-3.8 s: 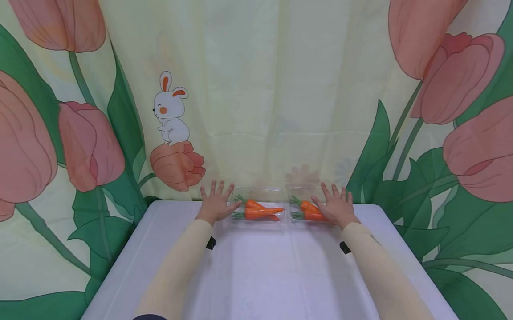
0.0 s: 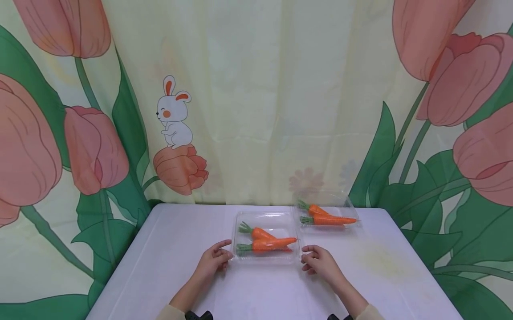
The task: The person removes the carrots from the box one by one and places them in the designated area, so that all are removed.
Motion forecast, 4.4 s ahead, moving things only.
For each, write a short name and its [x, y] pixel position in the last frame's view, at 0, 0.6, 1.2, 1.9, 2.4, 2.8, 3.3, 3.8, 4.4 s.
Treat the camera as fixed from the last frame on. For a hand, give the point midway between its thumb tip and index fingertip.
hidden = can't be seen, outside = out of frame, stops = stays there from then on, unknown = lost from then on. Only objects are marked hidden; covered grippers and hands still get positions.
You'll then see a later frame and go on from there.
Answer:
clear plastic clamshell box: [266, 238] [268, 244] [270, 248] stops
orange carrot with green top: [268, 244] [269, 249] stops
left hand: [234, 250] [237, 261] [238, 267] [237, 270] [238, 269] [238, 270] [237, 271] [237, 267] [232, 242]
right hand: [307, 256] [307, 261] [310, 265] [310, 266] [310, 263] [308, 269] stops

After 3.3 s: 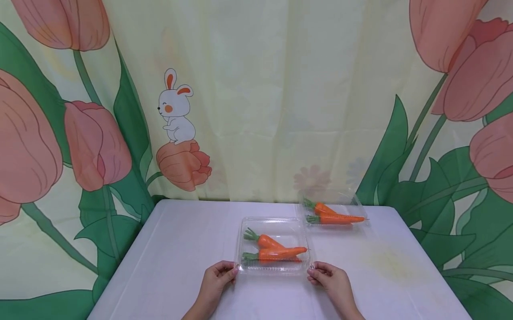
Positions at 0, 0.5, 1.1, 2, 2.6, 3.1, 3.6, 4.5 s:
orange carrot with green top: [275, 253] [275, 252] [275, 252] [275, 256] [276, 263] [277, 267] [276, 273] [276, 273]
orange carrot with green top: [273, 244] [272, 243] [273, 243] [273, 246] [273, 252] [275, 258] [275, 262] [275, 262]
left hand: [240, 270] [240, 266] [235, 241] [239, 240] [239, 245] [239, 249] stops
right hand: [313, 270] [314, 272] [313, 271] [316, 258] [317, 245] [327, 231] [325, 224] [318, 222]

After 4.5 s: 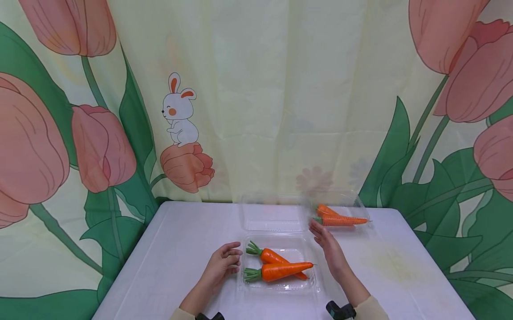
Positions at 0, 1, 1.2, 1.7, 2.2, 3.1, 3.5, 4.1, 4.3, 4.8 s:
right hand: [320, 224] [308, 234] [306, 237] [306, 241] [316, 249] [318, 258] [317, 251] [297, 255] [289, 262] [276, 279]

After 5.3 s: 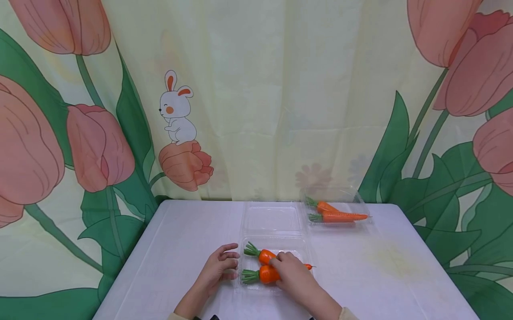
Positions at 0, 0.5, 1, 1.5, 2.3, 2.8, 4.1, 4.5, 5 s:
orange carrot with green top: [277, 273] [277, 273] [278, 273] [282, 270] [285, 256] [287, 257] [301, 260] [308, 259] [315, 261]
right hand: [276, 278] [275, 277] [277, 278] [281, 272] [283, 249] [291, 245] [306, 247] [312, 245] [321, 248]

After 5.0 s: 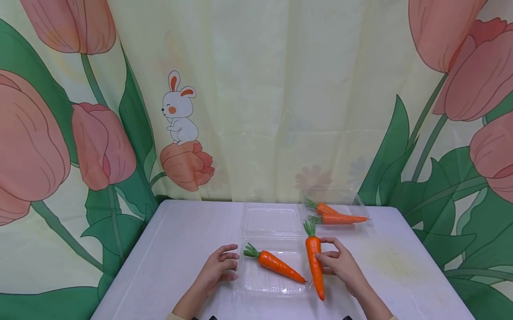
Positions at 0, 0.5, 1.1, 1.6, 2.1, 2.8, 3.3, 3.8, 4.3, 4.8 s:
orange carrot with green top: [315, 262] [320, 266] [324, 269] [326, 270] stops
right hand: [321, 249] [327, 253] [330, 256] [332, 260] [335, 259] [339, 253] [334, 246] [322, 240] [303, 241] [287, 251]

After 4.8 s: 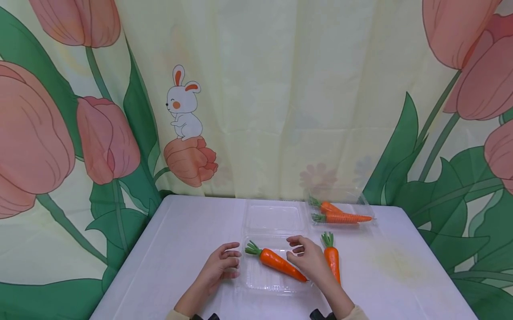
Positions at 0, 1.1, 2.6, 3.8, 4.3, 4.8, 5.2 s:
orange carrot with green top: [278, 262] [278, 262] [279, 257] [287, 251] [295, 251] [306, 252] [314, 255]
right hand: [290, 249] [278, 265] [279, 260] [291, 249] [299, 248] [309, 248] [319, 251]

